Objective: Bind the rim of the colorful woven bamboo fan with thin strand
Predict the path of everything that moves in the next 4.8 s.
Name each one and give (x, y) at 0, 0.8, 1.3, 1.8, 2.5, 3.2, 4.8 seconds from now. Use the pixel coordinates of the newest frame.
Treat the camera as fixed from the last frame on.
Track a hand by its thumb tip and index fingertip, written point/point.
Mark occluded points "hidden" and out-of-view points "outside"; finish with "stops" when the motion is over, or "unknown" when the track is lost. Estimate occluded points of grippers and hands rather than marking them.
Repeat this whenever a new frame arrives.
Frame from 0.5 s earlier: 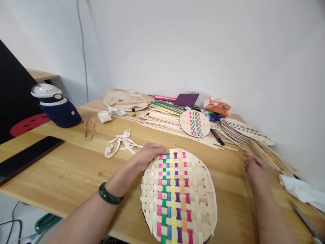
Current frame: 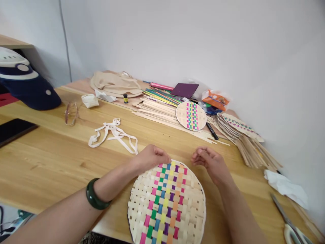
round colorful woven bamboo fan: (167, 209) (171, 206) (173, 206) (172, 203) (172, 205) stops
right hand: (198, 150)/(197, 153) (180, 168)/(182, 172) (181, 169)/(184, 172) (179, 167)/(182, 173) (180, 168)/(182, 173) (179, 167)/(182, 172) (189, 157)/(186, 160)

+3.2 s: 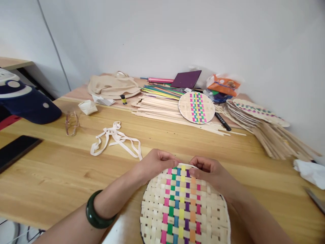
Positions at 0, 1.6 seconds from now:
right hand: (187, 169)/(192, 174) (198, 156)/(196, 158)

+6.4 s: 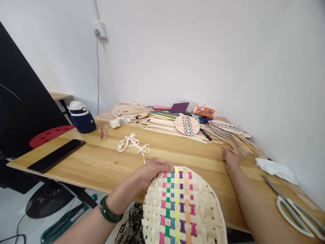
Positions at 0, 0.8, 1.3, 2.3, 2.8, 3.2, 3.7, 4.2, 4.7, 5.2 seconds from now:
round colorful woven bamboo fan: (183, 213) outside outside outside (170, 242) outside outside outside outside outside
cream binding strip: (133, 143) (133, 149) (131, 150) (133, 148) stops
left hand: (175, 171)/(171, 174) (169, 196)/(167, 199) (165, 186)/(170, 190) (173, 199)/(171, 202) (164, 190)/(161, 191) (169, 201)/(168, 202) (174, 201)/(174, 203) (174, 202)/(175, 205) (177, 204)/(177, 206) (179, 204)/(180, 207)
right hand: (223, 145)/(222, 146) (184, 202)/(183, 202) (182, 203)/(184, 209) (185, 201)/(185, 206) unknown

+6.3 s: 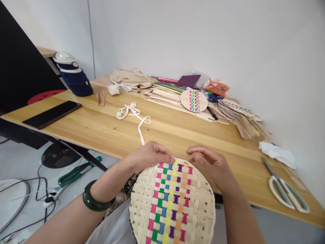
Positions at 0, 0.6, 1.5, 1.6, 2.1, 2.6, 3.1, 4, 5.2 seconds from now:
round colorful woven bamboo fan: (172, 205) (170, 192) (161, 194) (166, 199) (174, 198) (171, 203) stops
left hand: (178, 160)/(176, 164) (176, 154)/(174, 160) (168, 153)/(166, 157) (172, 156)/(170, 160) (176, 152)/(179, 155) (175, 151)/(174, 161) (173, 155)/(174, 160) (173, 157)/(170, 164) (173, 156)/(169, 165)
right hand: (192, 157)/(187, 156) (186, 164)/(180, 163) unknown

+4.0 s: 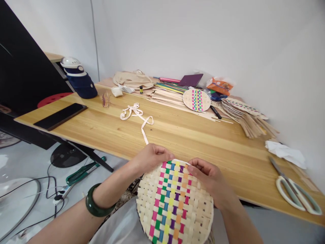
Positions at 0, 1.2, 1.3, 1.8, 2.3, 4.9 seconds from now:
round colorful woven bamboo fan: (175, 204) (174, 202) (174, 202) (174, 203) (175, 204) (170, 192)
left hand: (177, 156)/(174, 163) (176, 155)/(173, 164) (176, 157)/(173, 165) (175, 161)/(172, 166) (176, 162)/(176, 164) (171, 151)/(167, 157)

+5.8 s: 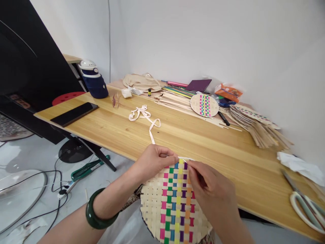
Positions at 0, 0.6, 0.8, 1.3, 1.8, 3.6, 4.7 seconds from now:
round colorful woven bamboo fan: (176, 203) (173, 196) (174, 192) (175, 187) (167, 183) (194, 216) (195, 228)
left hand: (180, 159)/(179, 164) (182, 162)/(185, 166) (181, 160)/(184, 163) (173, 147)/(172, 151) (166, 144)/(165, 148) (191, 165)/(187, 169) (194, 173)/(193, 177)
right hand: (194, 167)/(187, 167) (193, 164)/(192, 175) (197, 171)/(192, 174) (216, 173)/(210, 164) (215, 177)/(202, 162) unknown

